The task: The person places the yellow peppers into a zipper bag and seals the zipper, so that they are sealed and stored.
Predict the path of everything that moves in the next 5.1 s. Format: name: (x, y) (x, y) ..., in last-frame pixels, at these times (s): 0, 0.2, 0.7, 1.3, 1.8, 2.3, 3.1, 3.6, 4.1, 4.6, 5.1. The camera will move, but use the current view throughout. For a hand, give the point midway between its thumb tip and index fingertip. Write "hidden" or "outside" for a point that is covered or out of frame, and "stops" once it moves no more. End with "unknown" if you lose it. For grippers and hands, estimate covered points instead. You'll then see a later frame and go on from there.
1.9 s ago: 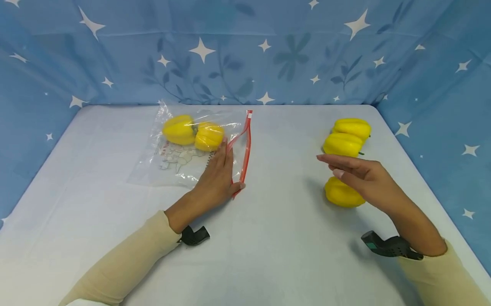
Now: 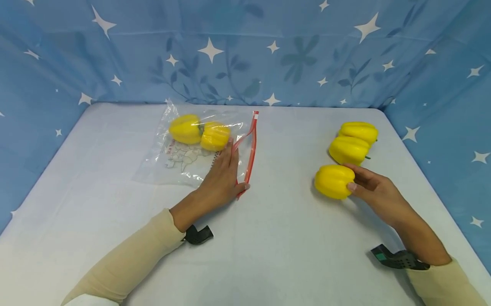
yellow bell pepper: (335, 182) (330, 175) (308, 164) (276, 156) (258, 150) (250, 151) (243, 146) (235, 144) (229, 146) (226, 150) (222, 151)
yellow bell pepper: (216, 136) (216, 136) (216, 136) (216, 136) (216, 136) (216, 136) (216, 136) (207, 134) (205, 136) stops
yellow bell pepper: (186, 129) (186, 129) (186, 129) (186, 129) (186, 129) (186, 129) (186, 129) (181, 124) (181, 124) (186, 118) (186, 118)
right hand: (349, 175) (345, 168) (323, 157) (289, 148) (269, 142) (258, 142) (252, 137) (245, 138) (242, 141) (248, 140) (242, 147)

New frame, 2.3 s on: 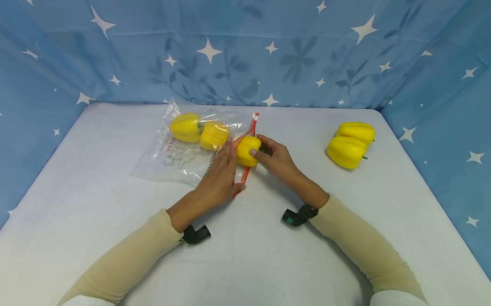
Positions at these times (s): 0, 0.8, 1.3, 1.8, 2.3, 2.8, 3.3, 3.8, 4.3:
yellow bell pepper: (248, 150) (242, 146) (233, 144) (228, 146) (224, 150) (220, 151) (211, 156) (206, 157) (202, 157)
yellow bell pepper: (214, 135) (214, 135) (205, 134) (203, 135) stops
yellow bell pepper: (186, 128) (186, 128) (180, 124) (180, 123) (185, 116) stops
right hand: (257, 142) (250, 136) (243, 138) (240, 141) (246, 139) (240, 147) (232, 158) (240, 153) (233, 160)

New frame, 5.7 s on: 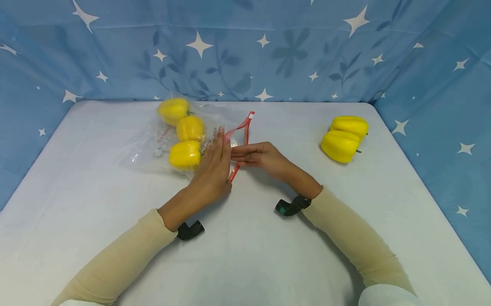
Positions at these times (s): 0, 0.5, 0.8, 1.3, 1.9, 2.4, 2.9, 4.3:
yellow bell pepper: (340, 146) (340, 146) (340, 146) (340, 146) (340, 146) (342, 149) (337, 147) (269, 153)
right hand: (241, 153) (278, 149) (304, 142) (351, 132) (372, 137) (356, 140) (352, 141) (281, 146)

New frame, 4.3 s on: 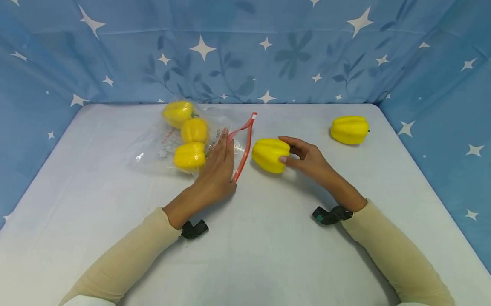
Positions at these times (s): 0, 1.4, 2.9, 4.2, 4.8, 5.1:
yellow bell pepper: (271, 156) (227, 138) (208, 136) (199, 132) stops
yellow bell pepper: (195, 131) (195, 131) (179, 135) (167, 136) stops
right hand: (284, 148) (238, 136) (225, 138) (225, 140) (249, 138) (279, 129)

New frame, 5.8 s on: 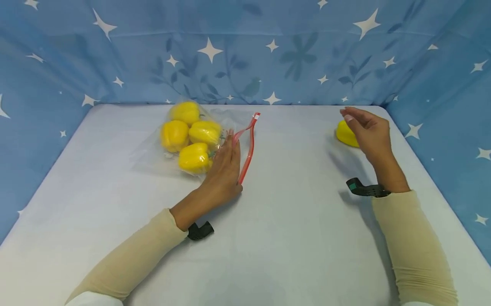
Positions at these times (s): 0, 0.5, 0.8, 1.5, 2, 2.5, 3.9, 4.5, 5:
yellow bell pepper: (348, 133) (348, 133) (348, 133) (352, 132) (346, 131) (323, 133) (263, 154) (247, 155) (230, 153)
right hand: (350, 112) (388, 114) (388, 121) (371, 122) (363, 122) (340, 126) (277, 148) (255, 150) (244, 148)

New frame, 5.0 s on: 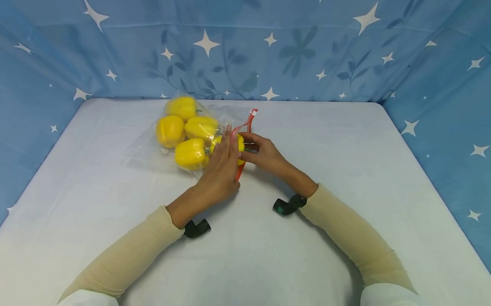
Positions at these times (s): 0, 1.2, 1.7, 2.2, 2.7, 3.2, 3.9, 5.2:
yellow bell pepper: (228, 150) (214, 149) (213, 149) (210, 150) (204, 151) (201, 152) stops
right hand: (241, 144) (234, 144) (244, 151) (239, 154) (234, 159) (230, 160) (242, 149) (252, 129)

